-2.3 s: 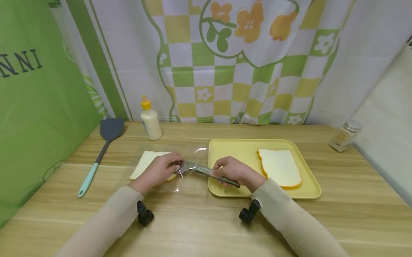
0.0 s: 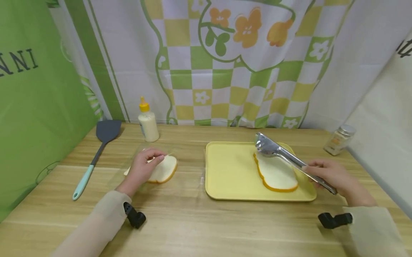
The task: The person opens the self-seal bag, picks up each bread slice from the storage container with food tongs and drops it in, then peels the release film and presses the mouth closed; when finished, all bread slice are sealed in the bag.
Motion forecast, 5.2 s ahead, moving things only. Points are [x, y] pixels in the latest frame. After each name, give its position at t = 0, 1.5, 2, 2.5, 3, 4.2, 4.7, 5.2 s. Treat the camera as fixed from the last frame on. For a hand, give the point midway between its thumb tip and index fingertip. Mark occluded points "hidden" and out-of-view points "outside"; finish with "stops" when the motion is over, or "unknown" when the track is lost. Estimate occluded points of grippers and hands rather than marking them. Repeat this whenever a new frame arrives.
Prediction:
metal food tongs: [295, 161] [315, 166] [313, 156] [289, 156] [281, 165] [251, 166] [262, 175] [261, 169]
white bread slice with orange crust: [276, 171] [276, 171] [274, 167] [261, 167] [260, 168] [233, 159] stops
right hand: [304, 169] [322, 173] [322, 165] [300, 163] [291, 175] [266, 174] [278, 185] [278, 179]

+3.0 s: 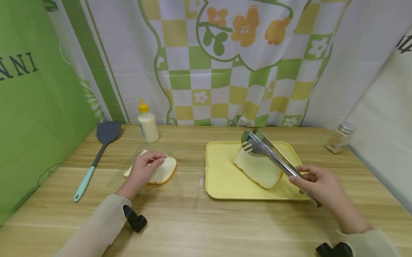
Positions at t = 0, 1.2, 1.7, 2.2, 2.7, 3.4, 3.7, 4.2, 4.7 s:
metal food tongs: [281, 163] [251, 165] [262, 174] [261, 168] [252, 173] [251, 194] [239, 188] [218, 178] [210, 177]
white bread slice with orange crust: [259, 167] [231, 159] [235, 160] [233, 159] [220, 164] [210, 184] [200, 179] [181, 174] [174, 175]
left hand: [168, 157] [169, 157] [170, 157] [170, 157] [172, 153] [175, 158] [176, 158] [177, 156] [174, 155]
right hand: [292, 173] [266, 173] [278, 184] [278, 178] [272, 185] [263, 202] [252, 195] [231, 184] [224, 182]

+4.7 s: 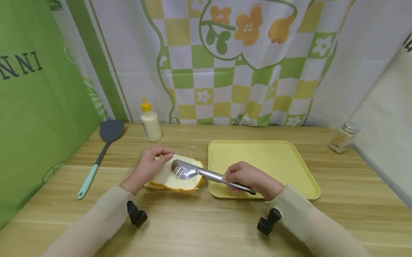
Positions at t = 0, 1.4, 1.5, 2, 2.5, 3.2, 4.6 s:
metal food tongs: [212, 176] [201, 172] [201, 171] [201, 169] [201, 168] [213, 166] [271, 168]
white bread slice with orange crust: [176, 173] [167, 175] [167, 175] [168, 173] stops
right hand: [226, 181] [208, 176] [208, 175] [210, 173] [212, 172] [226, 171] [283, 176]

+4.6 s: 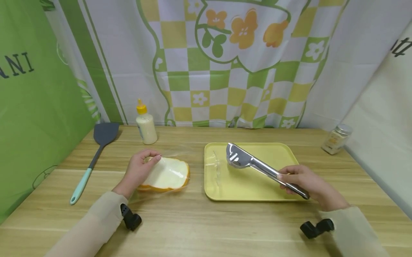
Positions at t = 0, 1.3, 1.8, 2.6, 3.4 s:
metal food tongs: [267, 170] [327, 169] [324, 171] [322, 174] [315, 168]
left hand: [164, 155] [164, 156] [165, 158] [166, 158] [195, 133]
right hand: [279, 178] [335, 179] [330, 179] [328, 181] [311, 166]

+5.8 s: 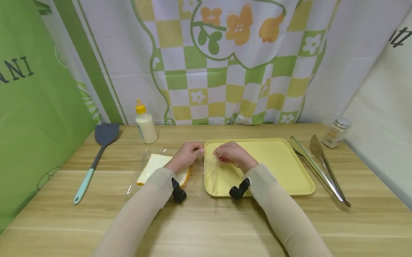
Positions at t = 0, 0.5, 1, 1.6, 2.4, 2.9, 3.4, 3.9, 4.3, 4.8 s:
right hand: [218, 156] [216, 155] [217, 157] [216, 152] [216, 155] [222, 150] [212, 146] [212, 152] [215, 152] [232, 152]

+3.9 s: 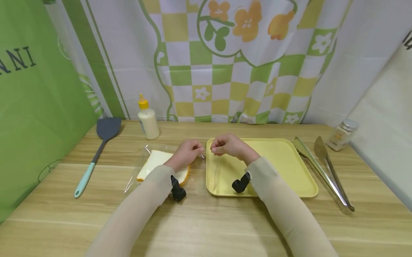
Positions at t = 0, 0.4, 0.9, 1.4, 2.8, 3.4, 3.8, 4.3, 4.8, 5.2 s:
white bread slice with orange crust: [184, 183] [184, 183] [184, 183] [184, 183] [184, 183] [184, 183] [184, 183] [183, 181] [179, 149] [191, 130]
white bread slice with orange crust: [160, 163] [160, 163] [160, 163] [160, 163] [160, 163] [160, 163] [160, 163] [159, 161] [168, 151] [179, 139]
clear plastic self-seal bag: [176, 169] [176, 169] [176, 169] [176, 169] [176, 168] [175, 169] [175, 168] [176, 167] [166, 144] [177, 133]
thin clear release film strip: [216, 169] [217, 170] [219, 164] [227, 164] [263, 169] [260, 205] stops
left hand: [206, 151] [207, 151] [204, 149] [204, 147] [204, 146] [205, 146] [204, 147] [201, 138] [181, 104] [173, 93]
right hand: [215, 150] [217, 150] [234, 151] [250, 157] [309, 166] [297, 196] [300, 184] [280, 177] [271, 176] [253, 168]

